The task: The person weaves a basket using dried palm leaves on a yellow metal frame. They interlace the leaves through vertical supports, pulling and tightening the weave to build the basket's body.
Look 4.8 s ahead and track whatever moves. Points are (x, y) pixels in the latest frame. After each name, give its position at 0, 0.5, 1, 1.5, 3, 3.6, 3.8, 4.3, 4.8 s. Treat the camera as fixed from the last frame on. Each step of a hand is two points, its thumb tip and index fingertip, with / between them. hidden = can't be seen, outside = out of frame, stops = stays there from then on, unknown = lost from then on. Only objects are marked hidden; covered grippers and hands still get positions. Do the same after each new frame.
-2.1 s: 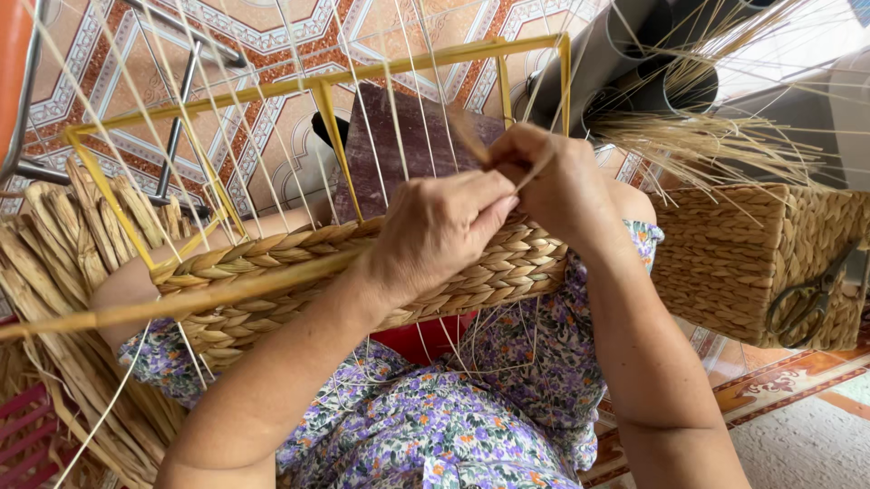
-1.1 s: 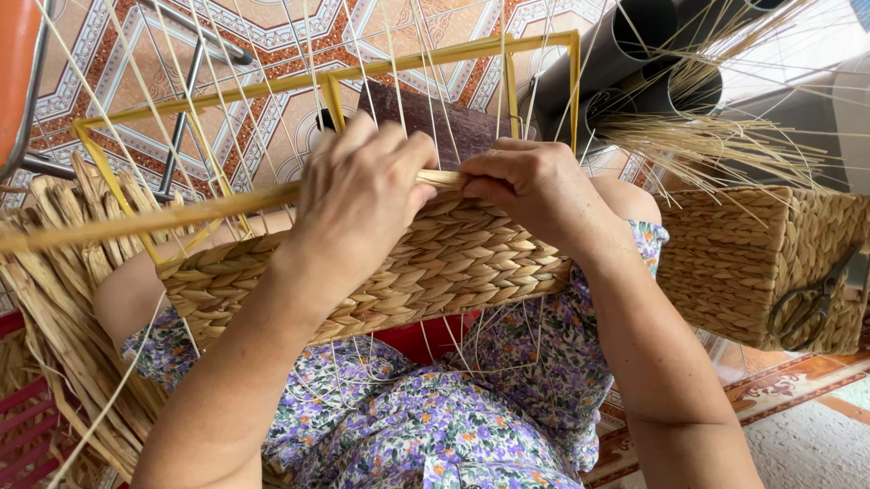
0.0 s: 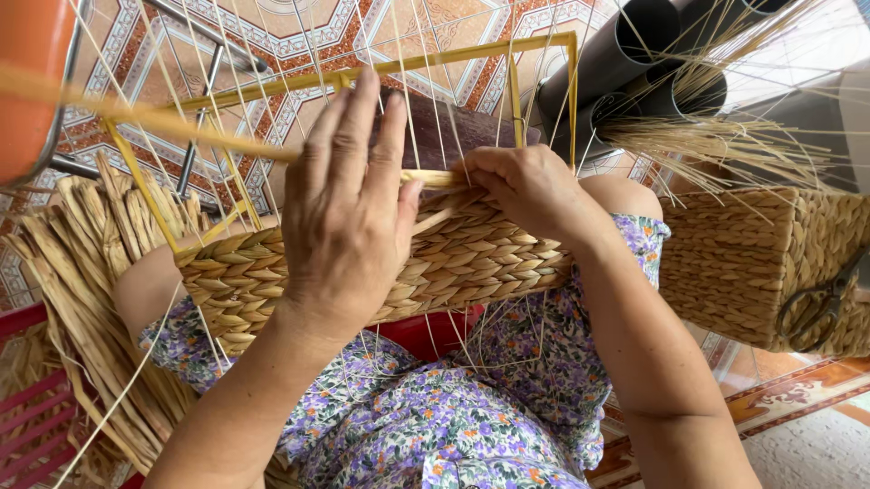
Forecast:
woven basket on yellow metal frame: (374, 238) (376, 232) (373, 239) (368, 242) (381, 210) (377, 239) (378, 232) stops
narrow dried palm leaf strip: (217, 139) (210, 305) (193, 261) (217, 291) (277, 287) (255, 324) (275, 315) (180, 363) (203, 355)
wide dried palm leaf strip: hidden hidden hidden hidden outside (264, 252) (249, 233) (189, 281) (213, 263)
left hand: (418, 182)/(389, 95) (447, 253)/(426, 183) (447, 205)/(409, 191) (446, 199)/(448, 179) outside (179, 323)/(192, 254) (99, 269)/(79, 222) (434, 236)/(429, 212) (454, 203)/(444, 197)
right hand: (469, 172)/(467, 171) (472, 165)/(476, 151) (448, 182)/(449, 169) (449, 175)/(447, 164) (551, 128)/(543, 132) (536, 170)/(538, 178) (531, 198)/(524, 185) (496, 193)/(487, 167) (489, 223)/(499, 219)

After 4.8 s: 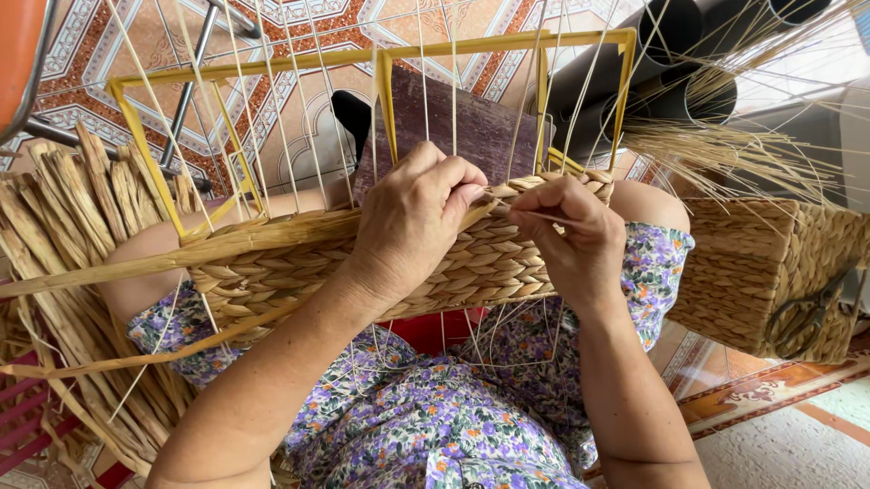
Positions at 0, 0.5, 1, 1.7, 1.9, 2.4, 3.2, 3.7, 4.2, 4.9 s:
narrow dried palm leaf strip: (217, 337) (223, 345) (192, 280) (183, 271) (162, 276) (187, 271) (225, 263) (191, 283) (208, 281) (361, 217)
wide dried palm leaf strip: (231, 242) (229, 250) (205, 264) (217, 251) (206, 241) (243, 204) (184, 305) (180, 241) (212, 112) (362, 28)
left hand: (482, 194)/(472, 187) (470, 188)/(466, 191) (413, 208)/(425, 189) (425, 168)/(427, 170) (452, 185)/(422, 178) (414, 82)/(463, 147) (419, 250)/(402, 190) (396, 171)/(403, 170) (423, 156)/(428, 171) (310, 125)/(373, 145)
right hand: (514, 217)/(526, 213) (497, 200)/(509, 198) (480, 190)/(480, 164) (459, 191)/(468, 183) (466, 175)/(473, 162) (478, 154)/(476, 151) (460, 162)/(465, 145) (438, 210)/(421, 183) (450, 161)/(452, 143) (442, 149)/(436, 126)

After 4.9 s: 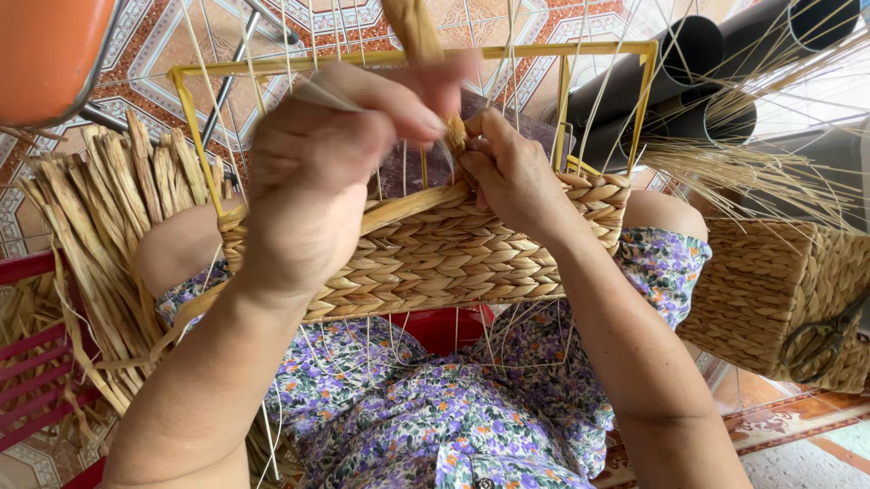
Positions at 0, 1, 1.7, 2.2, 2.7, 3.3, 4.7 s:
narrow dried palm leaf strip: (387, 213) hidden (241, 269) (356, 217) (237, 250) (235, 280) (342, 274)
wide dried palm leaf strip: (415, 34) (218, 234) (205, 232) (133, 206) (443, 70) (496, 74) (286, 225)
left hand: (381, 113)/(429, 137) (418, 220)/(424, 179) (416, 186)/(414, 194) (353, 190)/(330, 193) (434, 178)/(425, 173) (424, 161)/(412, 145) (155, 226)/(195, 240)
right hand: (470, 154)/(466, 132) (453, 162)/(459, 150) (440, 186)/(440, 186) (441, 195)/(439, 178) (471, 158)/(483, 137) (437, 169)/(440, 164) (660, 157)/(660, 153)

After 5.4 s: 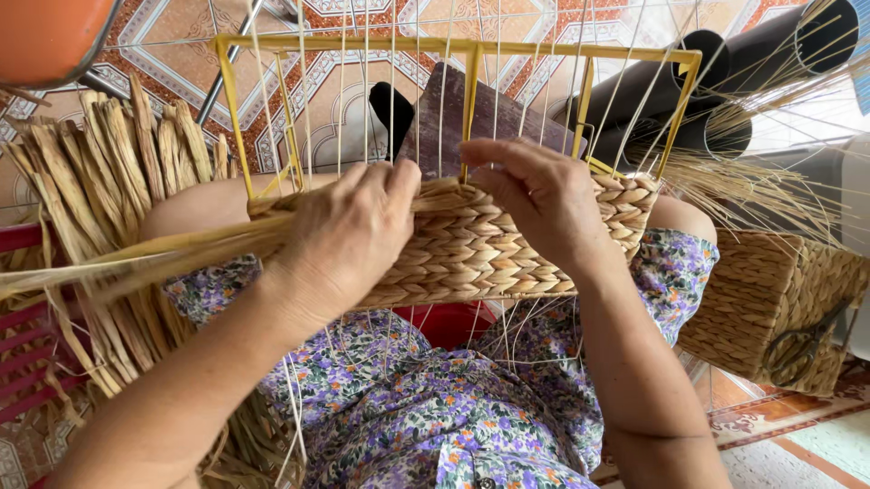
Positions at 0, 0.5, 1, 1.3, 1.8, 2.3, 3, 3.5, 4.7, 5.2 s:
narrow dried palm leaf strip: (204, 258) (258, 106) (366, 78) (210, 178) (206, 182) (199, 196) (189, 269) (191, 262) (220, 166) (229, 230)
wide dried palm leaf strip: (204, 240) (191, 195) (137, 199) (186, 210) (182, 258) (287, 60) (165, 162) (178, 191) (296, 209) (282, 233)
left hand: (396, 195)/(397, 174) (441, 178)/(423, 183) (305, 30)/(392, 84) (415, 175)/(385, 98) (394, 204)/(393, 169) (413, 165)/(397, 163) (369, 172)/(349, 141) (374, 215)/(367, 173) (295, 168)/(233, 53) (254, 288)/(252, 281)
right hand: (478, 175)/(467, 149) (445, 172)/(454, 159) (458, 152)/(454, 149) (455, 168)/(451, 157) (469, 138)/(468, 135) (418, 169)/(431, 164) (429, 159)/(418, 158) (431, 145)/(432, 140) (391, 163)/(390, 159) (381, 181)/(376, 164)

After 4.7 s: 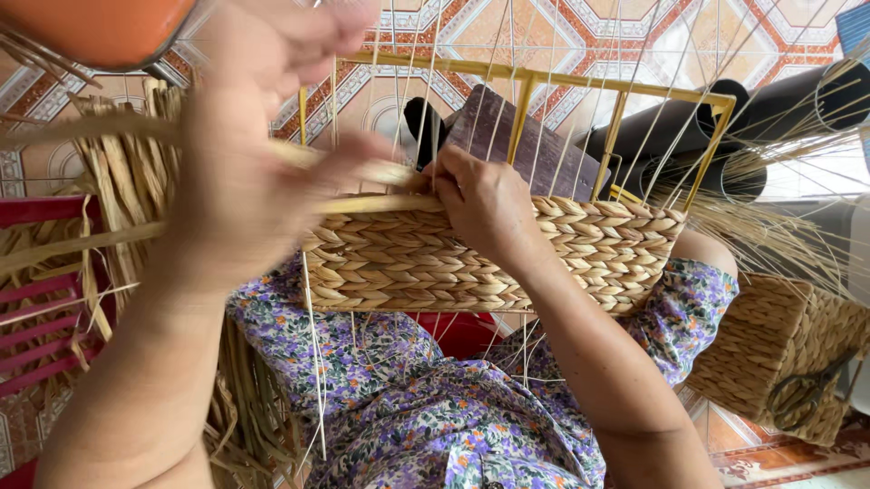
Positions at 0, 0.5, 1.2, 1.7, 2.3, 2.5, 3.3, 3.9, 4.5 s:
narrow dried palm leaf strip: (292, 156) (276, 218) (300, 223) (316, 227) (343, 212) (183, 237) (299, 205) (331, 196) (241, 211)
wide dried palm leaf strip: (340, 205) (325, 226) (239, 235) (279, 188) (192, 224) (182, 219) (280, 187) (352, 164) (261, 96)
left hand: (388, 165)/(346, 56) (294, 276)/(289, 270) (415, 184)/(382, 203) (200, 179)/(178, 178) (329, 269)/(367, 229) (380, 191)/(360, 155) (263, 258)/(268, 218) (306, 161)/(299, 161) (420, 188)/(405, 193)
right hand: (435, 172)/(435, 168) (425, 188)/(422, 171) (427, 190)/(422, 185) (438, 158)/(443, 150) (417, 200)/(413, 180) (422, 188)/(424, 185) (459, 174)/(464, 156) (419, 191)/(418, 170) (435, 159)/(432, 146)

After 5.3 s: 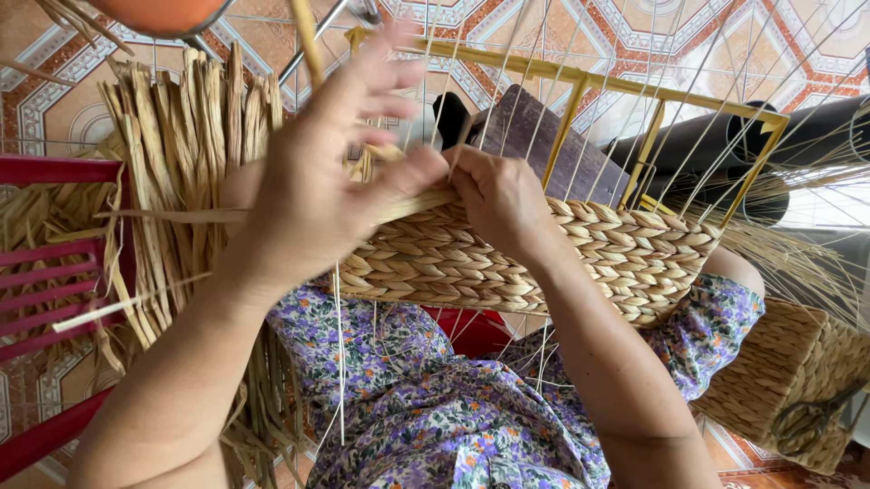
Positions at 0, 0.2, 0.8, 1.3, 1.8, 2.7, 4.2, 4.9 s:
narrow dried palm leaf strip: (224, 216) (232, 216) (384, 172) (468, 74) (218, 163) (347, 161) (75, 201) (139, 130)
wide dried palm leaf strip: (307, 41) (286, 115) (268, 149) (253, 176) (384, 211) (305, 85) hidden hidden
long dried palm leaf strip: hidden hidden hidden hidden hidden hidden (139, 208) (249, 50)
left hand: (432, 184)/(408, 65) (393, 185)/(380, 163) (348, 181)/(339, 160) (437, 127)/(440, 133) (390, 172)/(361, 117) (312, 176)/(272, 149) (352, 217)/(341, 165) (368, 164)/(357, 167)
right hand: (451, 166)/(446, 164) (465, 166)/(467, 156) (428, 186)/(427, 164) (458, 163)/(456, 154) (434, 176)/(431, 158) (407, 168)/(411, 158) (402, 161)/(405, 148) (387, 161)/(397, 151)

